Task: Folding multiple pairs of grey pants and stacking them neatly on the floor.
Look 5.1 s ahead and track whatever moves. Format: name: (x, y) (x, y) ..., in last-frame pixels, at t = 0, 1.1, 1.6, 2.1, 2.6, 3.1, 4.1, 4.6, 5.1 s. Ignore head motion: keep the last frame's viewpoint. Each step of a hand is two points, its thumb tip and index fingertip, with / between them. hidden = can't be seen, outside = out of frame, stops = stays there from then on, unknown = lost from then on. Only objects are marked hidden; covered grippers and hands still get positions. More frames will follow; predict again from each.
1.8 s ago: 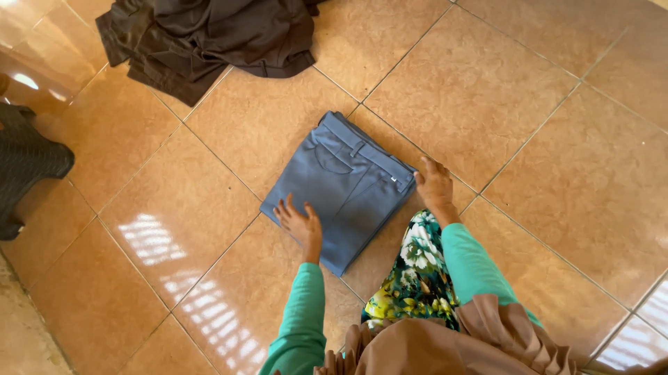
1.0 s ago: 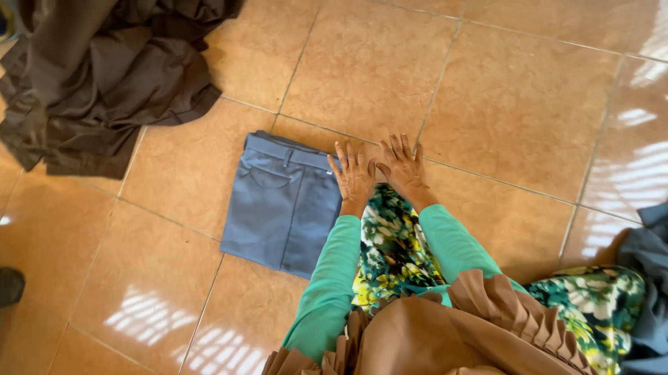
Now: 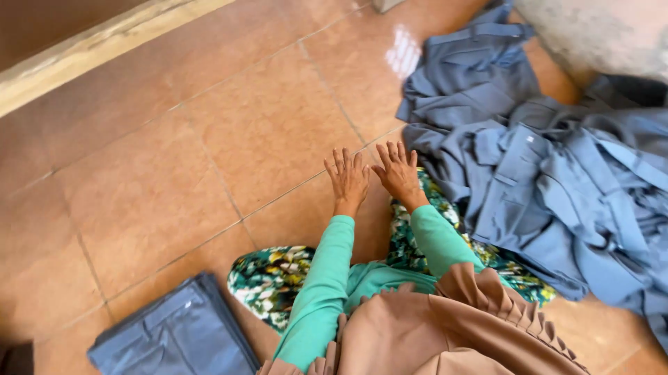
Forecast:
grey-blue pants: (618, 198) outside outside outside (665, 154) (609, 142) (535, 155) (546, 153) (555, 168)
left hand: (368, 169)/(359, 155) (627, 203)/outside (596, 166)/(584, 158) (438, 152)/(442, 139) (498, 140)/(491, 133) (415, 173)/(413, 181) (382, 195)/(386, 200) (383, 188)/(371, 182) (377, 185)/(368, 179)
right hand: (372, 167)/(378, 145) (653, 247)/(660, 239) (653, 172)/outside (658, 157)/(647, 139) (564, 199)/(561, 161) (509, 147)/(519, 108) (416, 201)/(417, 205) (518, 182)/(512, 185) (550, 214)/(556, 220)

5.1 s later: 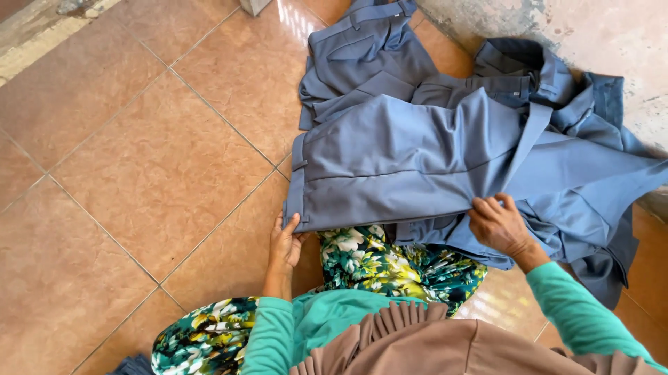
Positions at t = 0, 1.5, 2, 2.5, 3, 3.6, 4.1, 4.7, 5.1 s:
grey-blue pants: (459, 167) (318, 168) (256, 197) (202, 241) (184, 253) (147, 268) (176, 257) (184, 256) (187, 256)
left hand: (296, 213)/(287, 207) (175, 296)/(155, 300) (224, 246)/(238, 255) (201, 313)/(166, 319) (208, 251)/(233, 262) (119, 286)/(138, 270) (160, 304)/(178, 313) (195, 288)/(180, 314) (191, 309)/(158, 335)
right hand: (467, 210)/(474, 214) (298, 214)/(297, 215) (247, 250)/(251, 253) (262, 245)/(265, 246) (263, 255)/(263, 254) (274, 203)/(272, 207) (313, 232)/(305, 231) (314, 206)/(317, 186) (320, 203)/(323, 184)

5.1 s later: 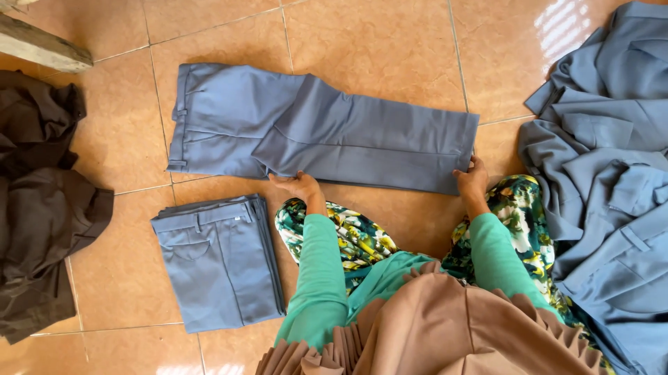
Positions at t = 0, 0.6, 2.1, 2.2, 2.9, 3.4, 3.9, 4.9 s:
grey-blue pants: (318, 130) (319, 133) (383, 136) (386, 137) (374, 137) (343, 136) (339, 132) (399, 138)
left hand: (296, 173)/(265, 173) (306, 181)/(280, 163) (404, 179)/(404, 179) (405, 178)/(404, 175) (432, 210)/(450, 188) (390, 186)/(393, 179) (340, 173)/(338, 157) (353, 147)/(343, 151)
right hand: (452, 170)/(469, 155) (445, 163)/(472, 156) (562, 137)/(564, 124) (562, 138)/(565, 126) (522, 124)/(536, 95) (418, 152)/(423, 132) (452, 158)/(462, 152) (388, 172)/(387, 154)

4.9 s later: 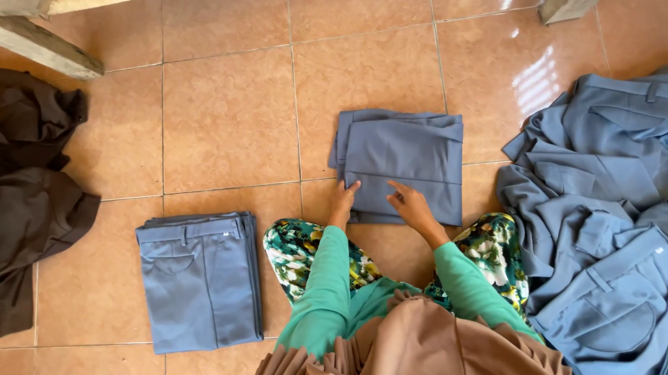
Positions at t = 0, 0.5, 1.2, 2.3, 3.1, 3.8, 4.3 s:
grey-blue pants: (400, 169) (395, 170) (338, 177) (389, 165) (393, 162) (394, 169) (391, 155)
left hand: (356, 176)/(346, 179) (358, 201)/(336, 198) (365, 168)/(341, 151) (339, 221)/(334, 221) (335, 214)/(335, 211) (346, 194)/(336, 186) (341, 126)/(342, 115)
right hand: (390, 200)/(389, 183) (417, 234)/(420, 202) (391, 220)/(394, 221) (432, 212)/(438, 213) (445, 195)/(449, 199) (442, 190)/(453, 178) (392, 113)/(393, 94)

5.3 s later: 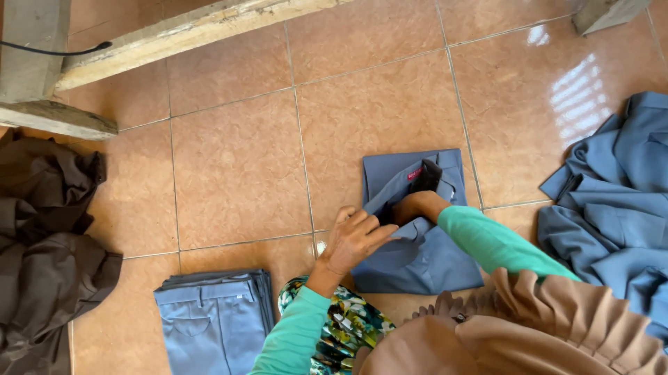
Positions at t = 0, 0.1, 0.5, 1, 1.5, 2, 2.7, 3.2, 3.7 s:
grey-blue pants: (417, 229) (412, 226) (410, 217) (418, 204) (415, 210) (415, 215) (406, 214) (407, 229) (393, 244)
left hand: (397, 231)/(391, 229) (386, 215)/(374, 212) (359, 172)/(341, 157) (356, 156)/(352, 161) (355, 204)/(353, 202) (393, 225)/(388, 210) (372, 228)/(364, 207) (375, 263)/(352, 252) (394, 296)/(383, 297)
right hand: (399, 217)/(403, 215) (410, 213)/(427, 199) (474, 134)/(476, 120) (482, 158)/(481, 158) (387, 195)/(373, 189) (370, 205)/(374, 203) (448, 214)/(457, 194) (450, 261)/(458, 240) (420, 302)/(433, 288)

